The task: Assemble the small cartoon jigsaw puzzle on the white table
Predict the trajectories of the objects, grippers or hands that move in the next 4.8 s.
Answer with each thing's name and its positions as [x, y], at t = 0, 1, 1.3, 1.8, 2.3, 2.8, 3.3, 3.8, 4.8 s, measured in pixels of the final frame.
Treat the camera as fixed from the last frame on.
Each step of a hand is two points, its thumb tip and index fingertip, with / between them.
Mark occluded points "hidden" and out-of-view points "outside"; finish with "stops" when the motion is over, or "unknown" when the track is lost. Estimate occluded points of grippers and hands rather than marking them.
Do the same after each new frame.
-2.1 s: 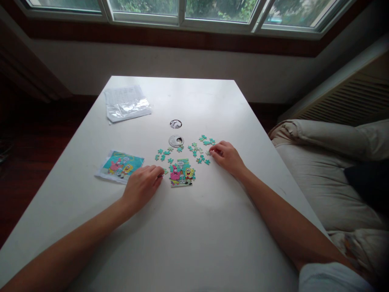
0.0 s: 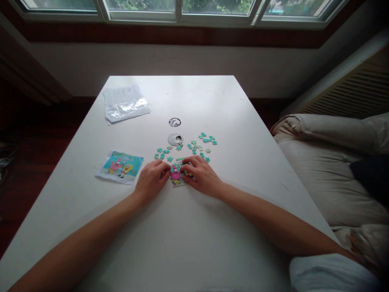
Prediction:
left hand: [167, 171]/[170, 172] [168, 171]/[170, 170] [165, 177]/[171, 175] stops
right hand: [183, 176]/[181, 172] [182, 178]/[180, 172] [183, 178]/[180, 172] [183, 178]/[180, 172] [186, 174]/[183, 170] [215, 147]/[212, 148] [201, 160]/[198, 156] [200, 159]/[198, 157] [203, 161]/[200, 158]

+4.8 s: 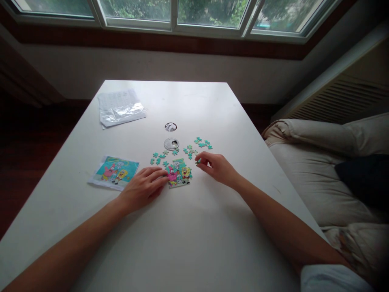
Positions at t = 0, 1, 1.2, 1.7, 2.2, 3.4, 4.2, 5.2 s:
turquoise jigsaw piece: [198, 162] [194, 165] [193, 166] [193, 168] [193, 170] stops
left hand: [161, 186]/[170, 180] [164, 189]/[174, 181] [166, 192]/[177, 184] stops
right hand: [199, 165]/[196, 163] [195, 167]/[193, 166] [194, 167]/[193, 167] [196, 170]/[192, 167] [196, 172]/[193, 170] stops

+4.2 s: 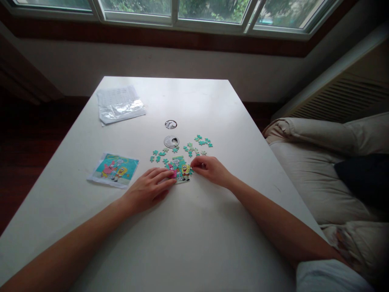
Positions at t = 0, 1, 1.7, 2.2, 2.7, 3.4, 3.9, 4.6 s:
right hand: [195, 169]/[193, 169] [195, 169]/[194, 170] [197, 177]/[190, 176] [195, 179]/[188, 177] [197, 179]/[190, 176] [201, 159]/[198, 154] stops

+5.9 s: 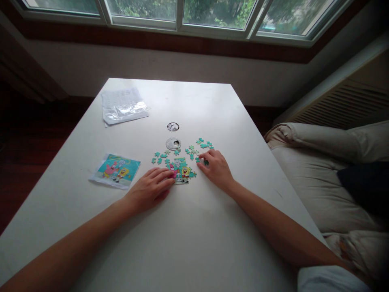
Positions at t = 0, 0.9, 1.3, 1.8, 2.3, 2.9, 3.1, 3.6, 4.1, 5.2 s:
left hand: [167, 189]/[176, 184] [151, 168]/[153, 168] [154, 173]/[159, 168] [159, 177]/[161, 174] [158, 177]/[163, 177] [159, 178]/[163, 177] [160, 178]/[163, 177] [159, 178]/[163, 177] [160, 178]/[164, 177] [172, 203]/[183, 194]
right hand: [199, 163]/[199, 159] [200, 164]/[199, 159] [209, 157]/[205, 156] [207, 162]/[205, 158] [198, 164]/[193, 157] [200, 169]/[197, 169] [199, 168]/[198, 166] [199, 167]/[197, 165] [197, 167]/[196, 165] [201, 168]/[199, 167]

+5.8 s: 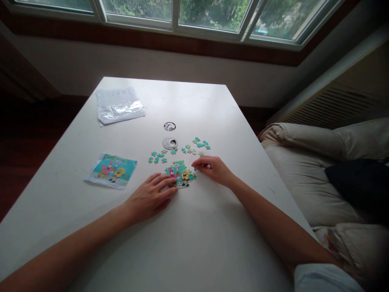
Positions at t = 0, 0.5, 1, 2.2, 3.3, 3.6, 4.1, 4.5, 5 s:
left hand: [168, 198]/[178, 192] [169, 198]/[177, 192] [169, 198]/[177, 192] [167, 195]/[176, 188] [168, 195]/[177, 188] [169, 199]/[179, 192] [165, 188]/[175, 177] [111, 161]/[115, 145] [116, 165]/[114, 156]
right hand: [197, 167]/[192, 167] [195, 169]/[192, 169] [194, 169]/[191, 170] [197, 177]/[189, 173] [199, 167]/[193, 166] [202, 161]/[197, 161] [189, 147]/[190, 147] stops

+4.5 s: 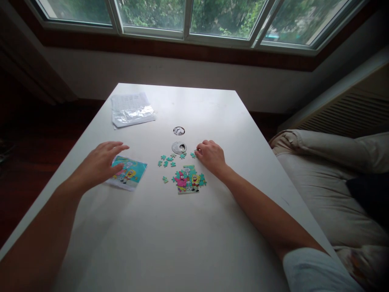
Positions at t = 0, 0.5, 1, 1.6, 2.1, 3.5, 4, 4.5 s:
cartoon picture puzzle packet: [126, 173] [130, 172] [150, 163] [157, 167] [148, 166] [144, 170] stops
turquoise jigsaw piece: [196, 151] [196, 150] [191, 153] [184, 157] [187, 156] [181, 164] [185, 164] hidden
left hand: [124, 163]/[129, 148] [128, 166]/[126, 158] [143, 155]/[136, 142] [147, 159]/[144, 148] [136, 156]/[136, 148] [178, 205]/[188, 193] [177, 208]/[188, 193] [178, 210]/[188, 194]
right hand: [197, 151]/[198, 152] [197, 153]/[196, 151] [195, 156]/[191, 154] [188, 162]/[184, 159] [190, 162]/[187, 159] [184, 166]/[181, 167] [190, 163]/[185, 165] [189, 179]/[182, 176]

